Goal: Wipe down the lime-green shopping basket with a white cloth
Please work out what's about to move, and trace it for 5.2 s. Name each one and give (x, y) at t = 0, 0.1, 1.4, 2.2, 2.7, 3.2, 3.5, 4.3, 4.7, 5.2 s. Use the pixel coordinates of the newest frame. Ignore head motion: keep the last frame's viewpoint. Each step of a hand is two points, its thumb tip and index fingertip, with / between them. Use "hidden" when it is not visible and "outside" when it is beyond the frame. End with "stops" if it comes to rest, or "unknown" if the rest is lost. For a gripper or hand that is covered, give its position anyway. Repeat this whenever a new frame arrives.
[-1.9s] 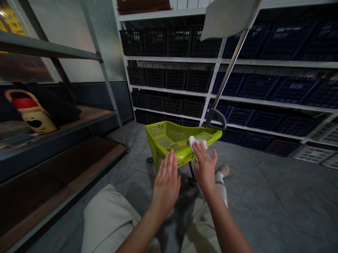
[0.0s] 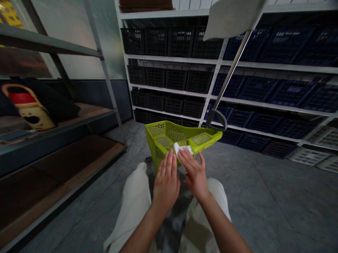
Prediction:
white cloth: (182, 150) (194, 144) (200, 144) (198, 143) (190, 146) (180, 150) (182, 150) (184, 149) (182, 150) (198, 144)
right hand: (189, 172)/(178, 153) (198, 165)/(189, 146) (200, 165)/(193, 145) (200, 165)/(192, 145) (194, 168)/(184, 148) (189, 171)/(177, 152) (190, 170)/(180, 150) (194, 169)/(183, 151) (190, 171)/(179, 154) (200, 167)/(191, 148)

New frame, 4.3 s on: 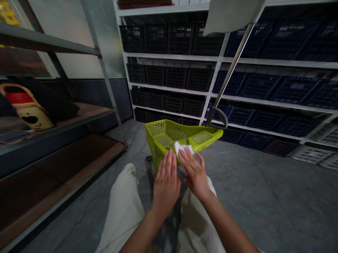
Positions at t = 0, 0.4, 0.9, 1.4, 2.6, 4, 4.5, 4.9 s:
lime-green shopping basket cart: (175, 141) (175, 140) (175, 140) (176, 139) (164, 144) (167, 143) stops
white cloth: (183, 148) (181, 149) (197, 143) (206, 137) (183, 150) (184, 153) (194, 148) (199, 146)
right hand: (194, 168)/(182, 150) (190, 170)/(179, 153) (200, 166)/(191, 146) (210, 153)/(203, 139) (189, 171)/(179, 150) (188, 169)/(182, 153) (193, 166)/(190, 149) (197, 166)/(195, 146)

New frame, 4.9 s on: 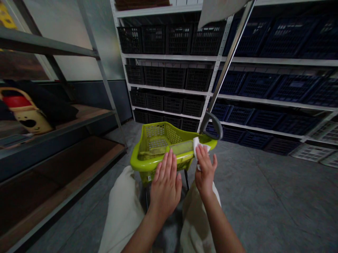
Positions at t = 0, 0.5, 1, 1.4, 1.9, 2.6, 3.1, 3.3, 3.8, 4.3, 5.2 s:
white cloth: (200, 148) (203, 148) (190, 151) (203, 148) (181, 157) (197, 150) (199, 155) (194, 165) (190, 169) (202, 183) (202, 189)
left hand: (178, 174)/(176, 155) (178, 175)/(176, 155) (178, 175)/(176, 155) (179, 174)/(177, 155) (177, 174)/(175, 155) (179, 174)/(176, 155) (178, 174)/(175, 155) (186, 185)/(188, 168) (184, 172)/(186, 164) (187, 192)/(183, 167) (176, 185)/(163, 163)
right hand: (199, 168)/(196, 148) (199, 168)/(198, 148) (190, 171)/(187, 153) (200, 165)/(200, 147) (180, 172)/(175, 157) (199, 163)/(196, 148) (201, 165)/(199, 151) (199, 177)/(195, 161) (207, 181)/(200, 170) (220, 177)/(220, 187) (222, 172)/(230, 178)

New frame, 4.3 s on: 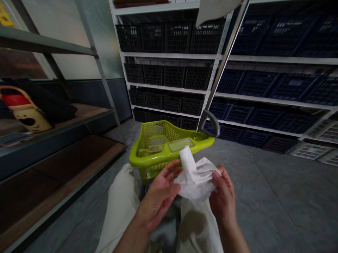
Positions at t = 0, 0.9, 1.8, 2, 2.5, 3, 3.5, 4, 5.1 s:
white cloth: (196, 177) (196, 183) (197, 216) (195, 203) (192, 199) (196, 180) (186, 151) (201, 147) (183, 154)
left hand: (182, 185)/(179, 163) (171, 179)/(159, 159) (196, 210)/(191, 186) (194, 190)/(189, 193) (180, 181)/(185, 187) (180, 183)/(184, 165) (171, 167)/(173, 148) (173, 167)/(175, 148) (180, 167)/(176, 148)
right hand: (214, 172)/(215, 182) (217, 168)/(224, 173) (198, 190)/(200, 188) (204, 177)/(199, 179) (196, 186)/(195, 190) (196, 176)/(190, 174) (189, 163)/(186, 145) (201, 158)/(201, 143) (185, 163)/(183, 150)

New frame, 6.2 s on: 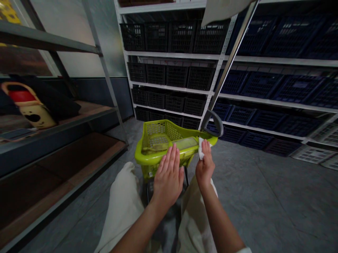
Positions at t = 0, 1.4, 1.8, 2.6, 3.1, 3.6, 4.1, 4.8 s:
lime-green shopping basket cart: (170, 143) (166, 145) (161, 146) stops
white cloth: (203, 147) (198, 149) (187, 159) (191, 158) (200, 154) (195, 157) (202, 157) (201, 156)
left hand: (182, 167)/(179, 148) (161, 168)/(164, 153) (178, 165)/(182, 146) (181, 170)/(186, 149) (185, 169)/(186, 149) (187, 169)/(186, 150) stops
right hand: (203, 158)/(203, 143) (199, 153)/(194, 143) (191, 167)/(187, 154) (192, 169)/(187, 157) (199, 167)/(198, 153) (195, 168)/(192, 156) (202, 169)/(202, 156) (200, 168)/(202, 156)

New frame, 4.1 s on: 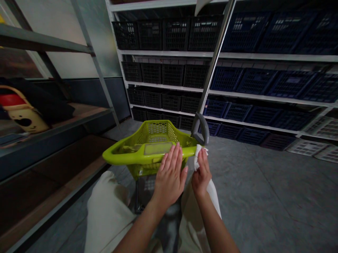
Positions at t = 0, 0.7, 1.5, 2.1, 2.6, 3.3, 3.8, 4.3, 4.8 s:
white cloth: (199, 155) (198, 154) (190, 155) (193, 154) (198, 153) (198, 155) (190, 155) (198, 153) (192, 156)
right hand: (199, 167)/(199, 154) (197, 166)/(198, 154) (189, 167)/(186, 156) (192, 166)/(192, 154) (196, 166)/(195, 154) (198, 168)/(197, 154) (189, 168)/(187, 155) (195, 165)/(194, 152) (190, 167)/(188, 155)

